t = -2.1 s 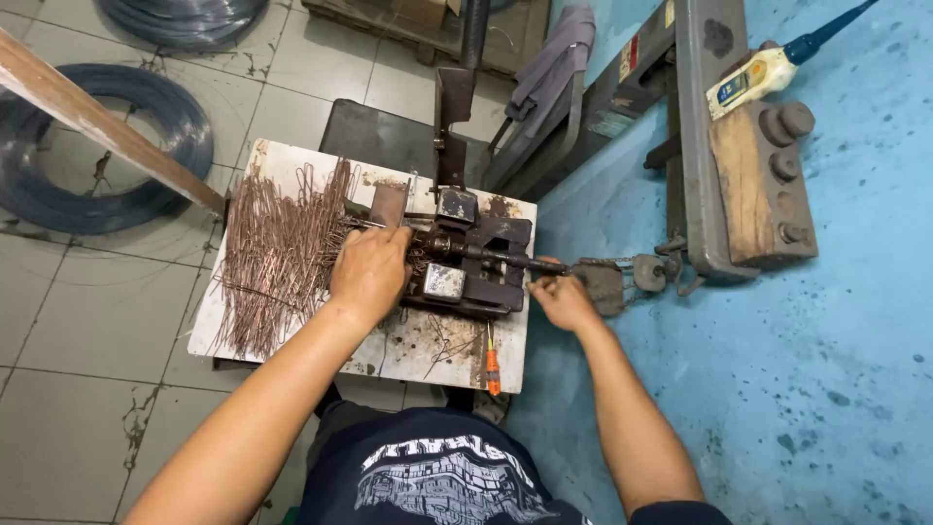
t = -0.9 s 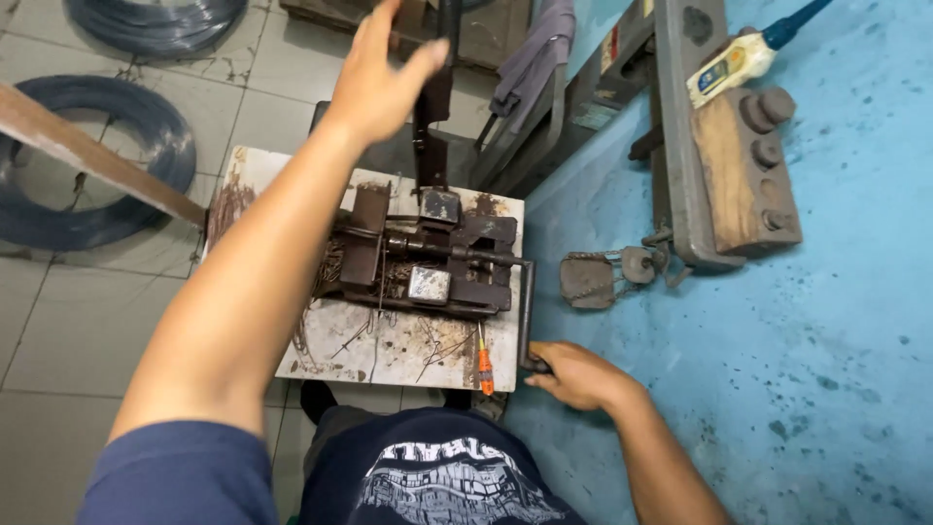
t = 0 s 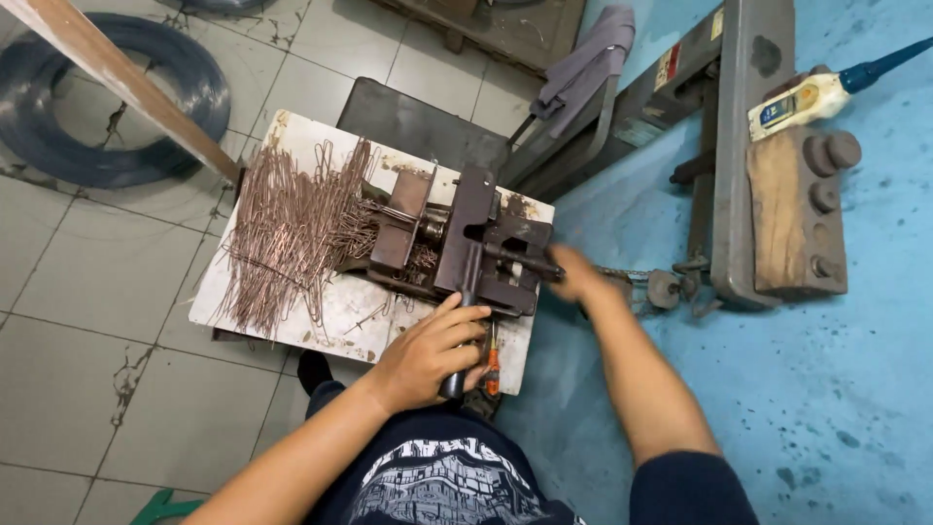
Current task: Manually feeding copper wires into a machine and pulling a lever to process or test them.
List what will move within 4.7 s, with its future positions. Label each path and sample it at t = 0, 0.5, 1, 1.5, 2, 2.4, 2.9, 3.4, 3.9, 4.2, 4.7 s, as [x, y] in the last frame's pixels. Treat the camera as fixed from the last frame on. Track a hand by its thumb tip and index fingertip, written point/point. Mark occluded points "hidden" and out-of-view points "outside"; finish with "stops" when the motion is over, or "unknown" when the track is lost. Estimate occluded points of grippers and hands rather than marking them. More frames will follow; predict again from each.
metal crank handle: [554, 271] [542, 292] [560, 238] [588, 246] [554, 272] [598, 226] [551, 271] [596, 222] [555, 275] [550, 304] [610, 327]
hinged clamp lever with black grip: [472, 270] [473, 267] [476, 264] [474, 265] [477, 263] [476, 264] [476, 262] [476, 264] [477, 262] [480, 255] [544, 77]
left hand: [488, 369]/[473, 359] [485, 394]/[467, 367] [472, 390]/[466, 371] [469, 391]/[467, 370] [474, 386]/[465, 368] [473, 388]/[470, 369] [473, 387]/[466, 370] [473, 390]/[468, 373] [476, 387]/[471, 368] [491, 378]/[483, 363] [598, 75]/[574, 27]
right hand: [544, 273]/[543, 261] [548, 390]/[547, 371] [570, 216]/[570, 206] [651, 308]/[647, 311] [544, 305]/[558, 319] [657, 281]/[652, 278] [542, 321]/[550, 331] [643, 223]/[651, 197] [543, 326]/[547, 324] [529, 383]/[557, 384] [560, 380]/[579, 381]

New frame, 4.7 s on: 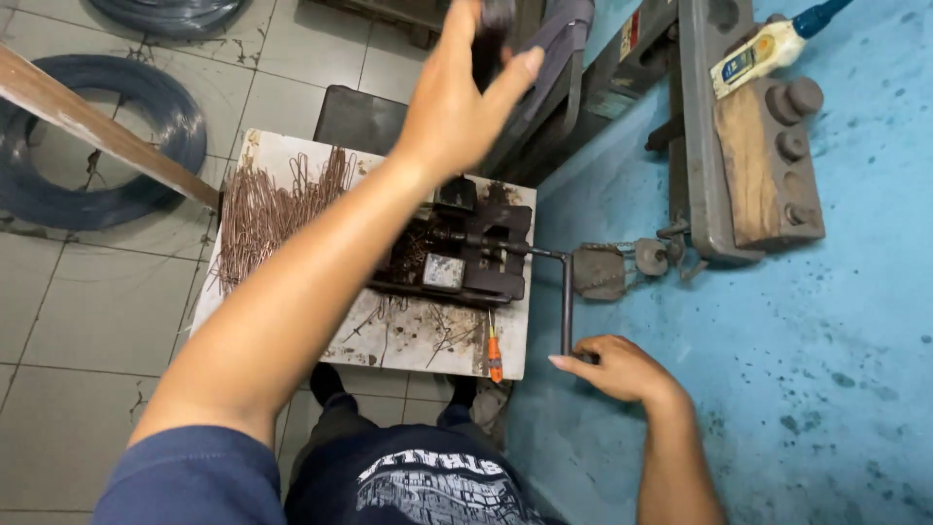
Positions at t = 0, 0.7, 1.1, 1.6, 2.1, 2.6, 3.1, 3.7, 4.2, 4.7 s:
metal crank handle: [567, 303] [542, 290] [535, 281] [540, 288] [529, 279] [529, 279] [529, 279] [529, 279] [529, 279] [543, 270]
hinged clamp lever with black grip: [484, 66] [449, 65] stops
looped copper wire: hidden hidden hidden hidden [265, 231] [375, 255] [408, 226] [419, 239] [409, 227] [410, 225]
left hand: [533, 57]/[504, 12] [376, 105]/[384, 86] [288, 261]/[283, 253] [299, 257]/[293, 255] [287, 220]/[277, 219] [361, 247]/[355, 244] [393, 260]/[384, 229] [408, 251]/[404, 229] [389, 241]/[404, 224] [383, 246]/[402, 221]
right hand: [551, 359]/[573, 358] [524, 339]/[550, 321] [516, 335]/[541, 322] [520, 339]/[543, 326] [512, 338]/[517, 329] [442, 291]/[436, 290] [472, 234]/[471, 240] [444, 260]/[451, 266] [528, 287]/[533, 270] [528, 280]/[536, 278]

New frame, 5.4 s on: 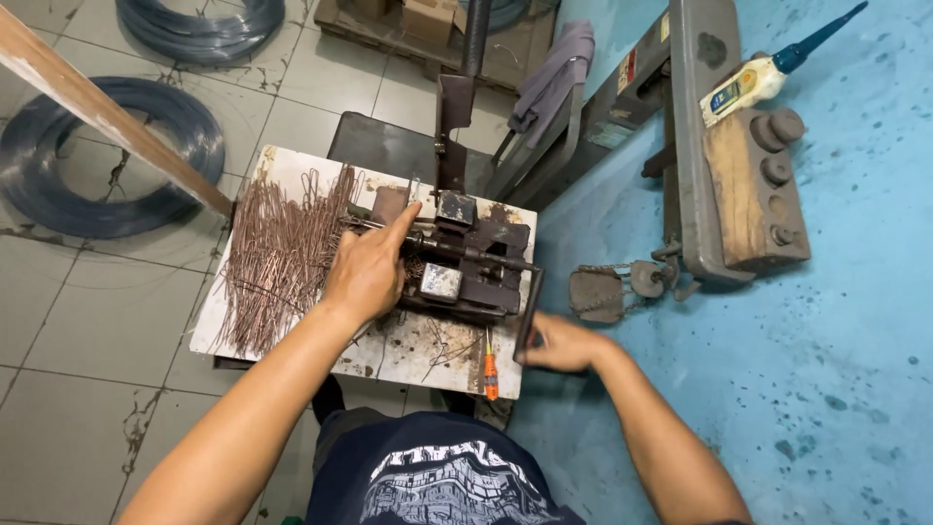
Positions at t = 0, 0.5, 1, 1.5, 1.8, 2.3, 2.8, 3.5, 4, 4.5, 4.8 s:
metal crank handle: [529, 312] [542, 306] [551, 210] [519, 287] [533, 255] [517, 280] [530, 212] [544, 204] [519, 294] [545, 208] [539, 257]
hinged clamp lever with black grip: [459, 90] [460, 93] [451, 240] [455, 273] [453, 271] [454, 267] stops
left hand: [387, 272]/[410, 210] [485, 13]/[494, 9] [489, 307]/[479, 306] [465, 396]/[453, 375] [456, 381]/[447, 379] [455, 377]/[448, 375] stops
right hand: [520, 360]/[520, 334] [564, 384]/[557, 371] [598, 184]/[608, 172] [523, 357]/[519, 337] [614, 314]/[606, 306] [514, 350]/[521, 348] [561, 192]/[566, 177] [595, 194]/[600, 177] [529, 386]/[544, 379] [574, 188]/[577, 177] [539, 250]/[537, 251]

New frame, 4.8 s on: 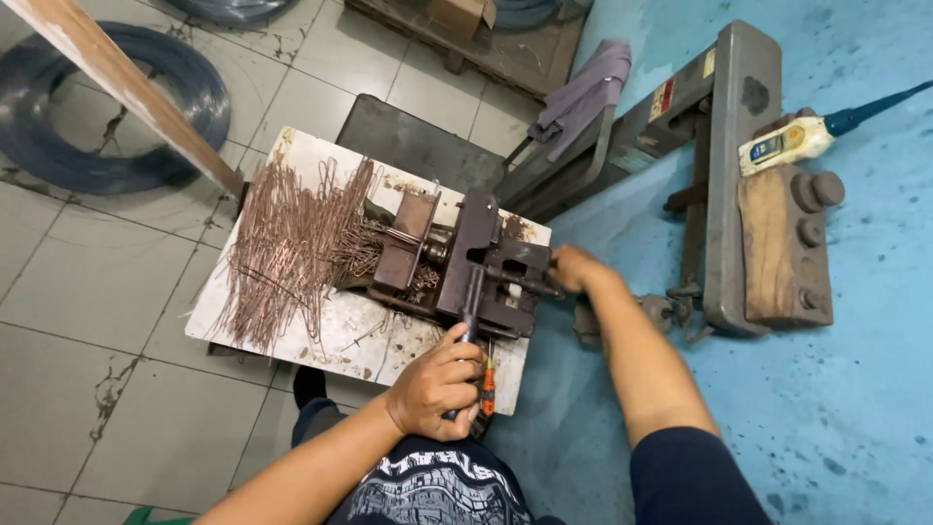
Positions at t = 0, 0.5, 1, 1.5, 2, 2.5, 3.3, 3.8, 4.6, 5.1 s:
metal crank handle: [554, 284] [554, 345] [587, 362] [563, 351] [554, 335] [553, 336] [596, 331] stops
hinged clamp lever with black grip: [475, 286] [481, 276] [547, 121] [501, 113] stops
looped copper wire: hidden hidden hidden hidden hidden [269, 285] [394, 237] [437, 282] [450, 259] [451, 265]
left hand: [468, 409]/[466, 405] [494, 400]/[480, 399] [588, 123]/[571, 105] [498, 119]/[500, 72] [285, 251]/[276, 245] [260, 276]/[251, 272] [375, 249]/[380, 229] [408, 247]/[414, 232] [401, 240]/[403, 226] [431, 290]/[431, 255]
right hand: [550, 272]/[546, 272] [526, 412]/[549, 414] [559, 422]/[579, 402] [527, 402]/[554, 379] [518, 374]/[544, 358] [517, 376]/[544, 360] [489, 355]/[491, 317] [483, 325]/[475, 319] [506, 278]/[505, 275] [481, 280]/[481, 280]

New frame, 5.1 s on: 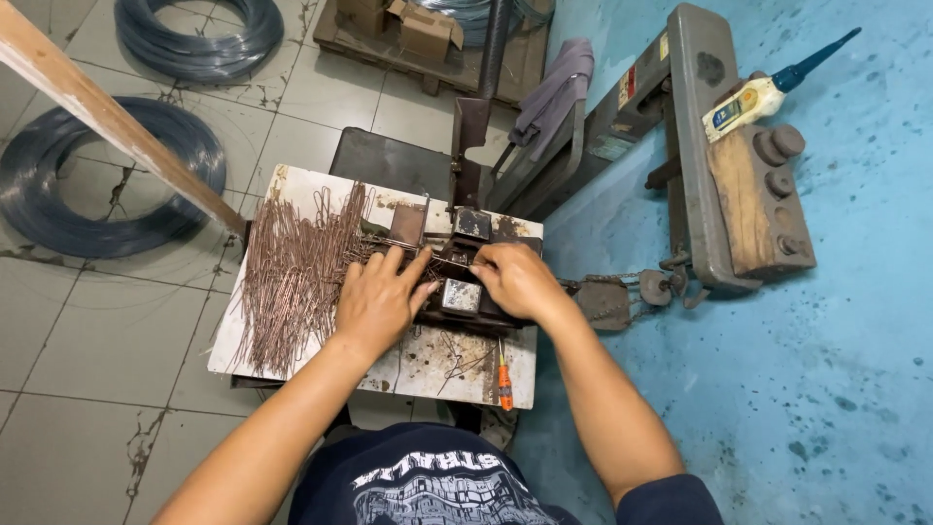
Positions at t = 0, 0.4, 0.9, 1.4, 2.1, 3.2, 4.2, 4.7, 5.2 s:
metal crank handle: [569, 287] [569, 287] [561, 298] [553, 253] [554, 332] [538, 302] [545, 319] [547, 278] [568, 242]
hinged clamp lever with black grip: [475, 112] [475, 112] [475, 112] [475, 112] [475, 116] [473, 283] stops
left hand: [431, 288]/[426, 256] [429, 284]/[426, 262] [419, 275]/[424, 248] [412, 286]/[430, 234] [511, 62]/[492, 21] [496, 378]/[481, 373] [486, 394]/[476, 385] stops
right hand: [475, 272]/[476, 273] [419, 345]/[422, 323] [544, 314]/[546, 305] [544, 292]/[557, 235] [549, 398]/[548, 369] [527, 357]/[534, 347] [572, 406]/[567, 385] [549, 295]/[552, 293] [625, 241]/[630, 230]

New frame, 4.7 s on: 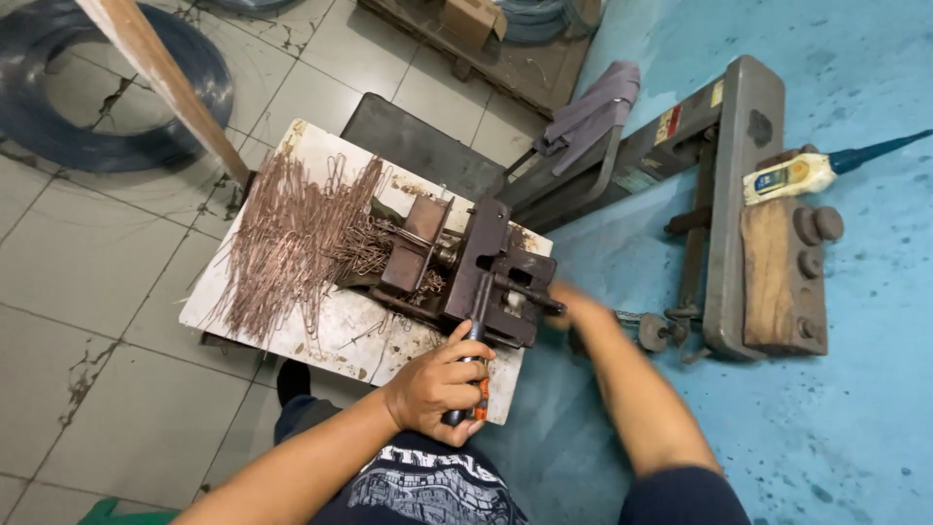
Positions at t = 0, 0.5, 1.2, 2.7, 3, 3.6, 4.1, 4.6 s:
metal crank handle: [554, 305] [603, 287] [574, 349] [569, 360] [564, 355] [554, 341] stops
hinged clamp lever with black grip: [483, 293] [481, 294] [482, 292] [563, 151] [523, 130] [518, 119] stops
left hand: [478, 420]/[464, 405] [472, 423]/[463, 409] [474, 419]/[467, 406] [631, 157]/[598, 143] [562, 119]/[550, 72] [326, 218]/[312, 215] [285, 246]/[282, 238] [309, 213]/[305, 206]
right hand: [545, 317]/[550, 316] [650, 292]/[656, 280] [593, 417]/[588, 403] [542, 427]/[569, 395] [531, 412]/[547, 410] [518, 390]/[541, 372] [513, 390]/[536, 376] [517, 384]/[540, 361]

